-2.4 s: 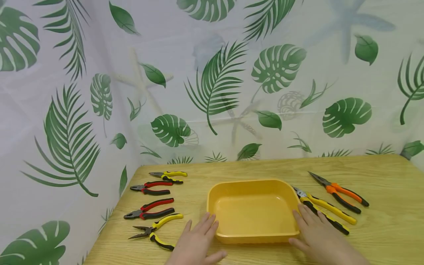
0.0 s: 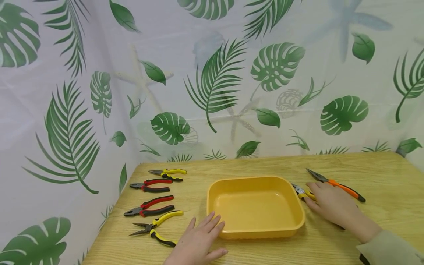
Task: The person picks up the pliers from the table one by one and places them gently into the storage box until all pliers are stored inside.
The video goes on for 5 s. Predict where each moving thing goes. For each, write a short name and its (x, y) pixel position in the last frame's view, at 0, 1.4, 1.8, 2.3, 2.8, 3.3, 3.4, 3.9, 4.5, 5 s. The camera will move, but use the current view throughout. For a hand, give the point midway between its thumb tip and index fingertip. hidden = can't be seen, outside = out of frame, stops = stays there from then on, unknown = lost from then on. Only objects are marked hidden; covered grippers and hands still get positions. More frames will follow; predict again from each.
right hand: (304, 187) (303, 198) (304, 197) (304, 197) (303, 194) (305, 195) (305, 195) (306, 196) stops

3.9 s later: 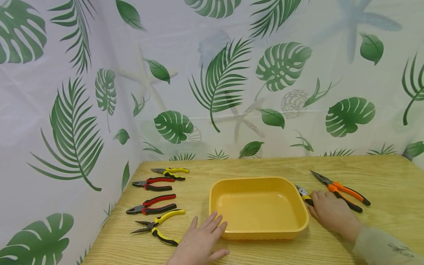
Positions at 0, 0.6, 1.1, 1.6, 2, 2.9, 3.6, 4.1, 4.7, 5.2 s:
right hand: (309, 198) (310, 200) (311, 200) (311, 200) (312, 200) (316, 197) (317, 195) (317, 194) (318, 193) (315, 191)

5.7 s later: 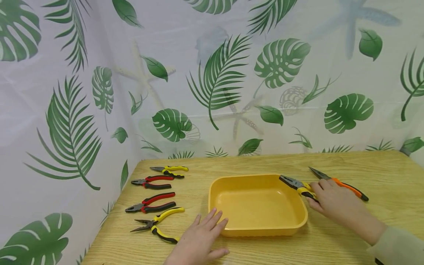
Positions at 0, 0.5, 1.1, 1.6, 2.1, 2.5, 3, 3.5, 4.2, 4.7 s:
large yellow and black combination pliers: (306, 191) (297, 192) (289, 195) (282, 197) (275, 199) (269, 201) (263, 202) (258, 207) (256, 211) (254, 213)
right hand: (308, 190) (301, 191) (291, 193) (286, 195) (281, 197) (275, 198) (268, 199) (263, 203) (261, 206) (260, 207)

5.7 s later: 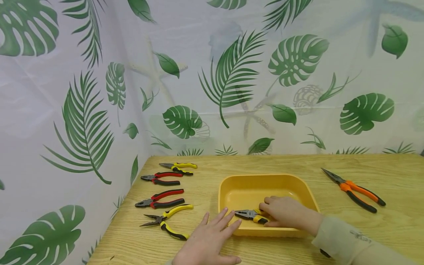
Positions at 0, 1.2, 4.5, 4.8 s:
right hand: (267, 213) (279, 187) (347, 189) (347, 189)

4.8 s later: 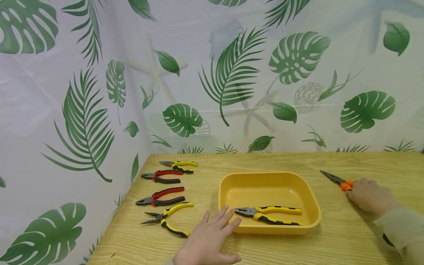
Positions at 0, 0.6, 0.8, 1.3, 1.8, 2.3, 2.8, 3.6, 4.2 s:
orange and black long-nose pliers: (350, 186) (343, 185) (341, 182) (334, 175) (323, 177) (313, 179) (303, 180) (286, 184) (277, 189)
right hand: (347, 187) (340, 187) (338, 184) (333, 177) (324, 179) (315, 180) (305, 181) (290, 184) (281, 188)

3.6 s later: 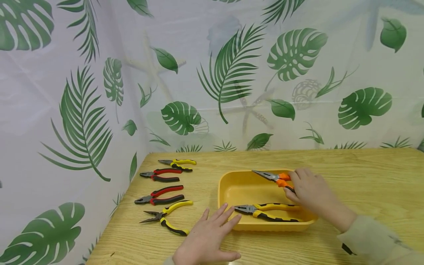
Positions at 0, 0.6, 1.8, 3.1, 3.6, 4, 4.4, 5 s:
orange and black long-nose pliers: (285, 180) (276, 185) (272, 193) (270, 193) (271, 194) (271, 194) (271, 194) (266, 194)
right hand: (290, 181) (281, 185) (276, 191) (272, 188) (273, 189) (273, 190) (273, 190) (268, 192)

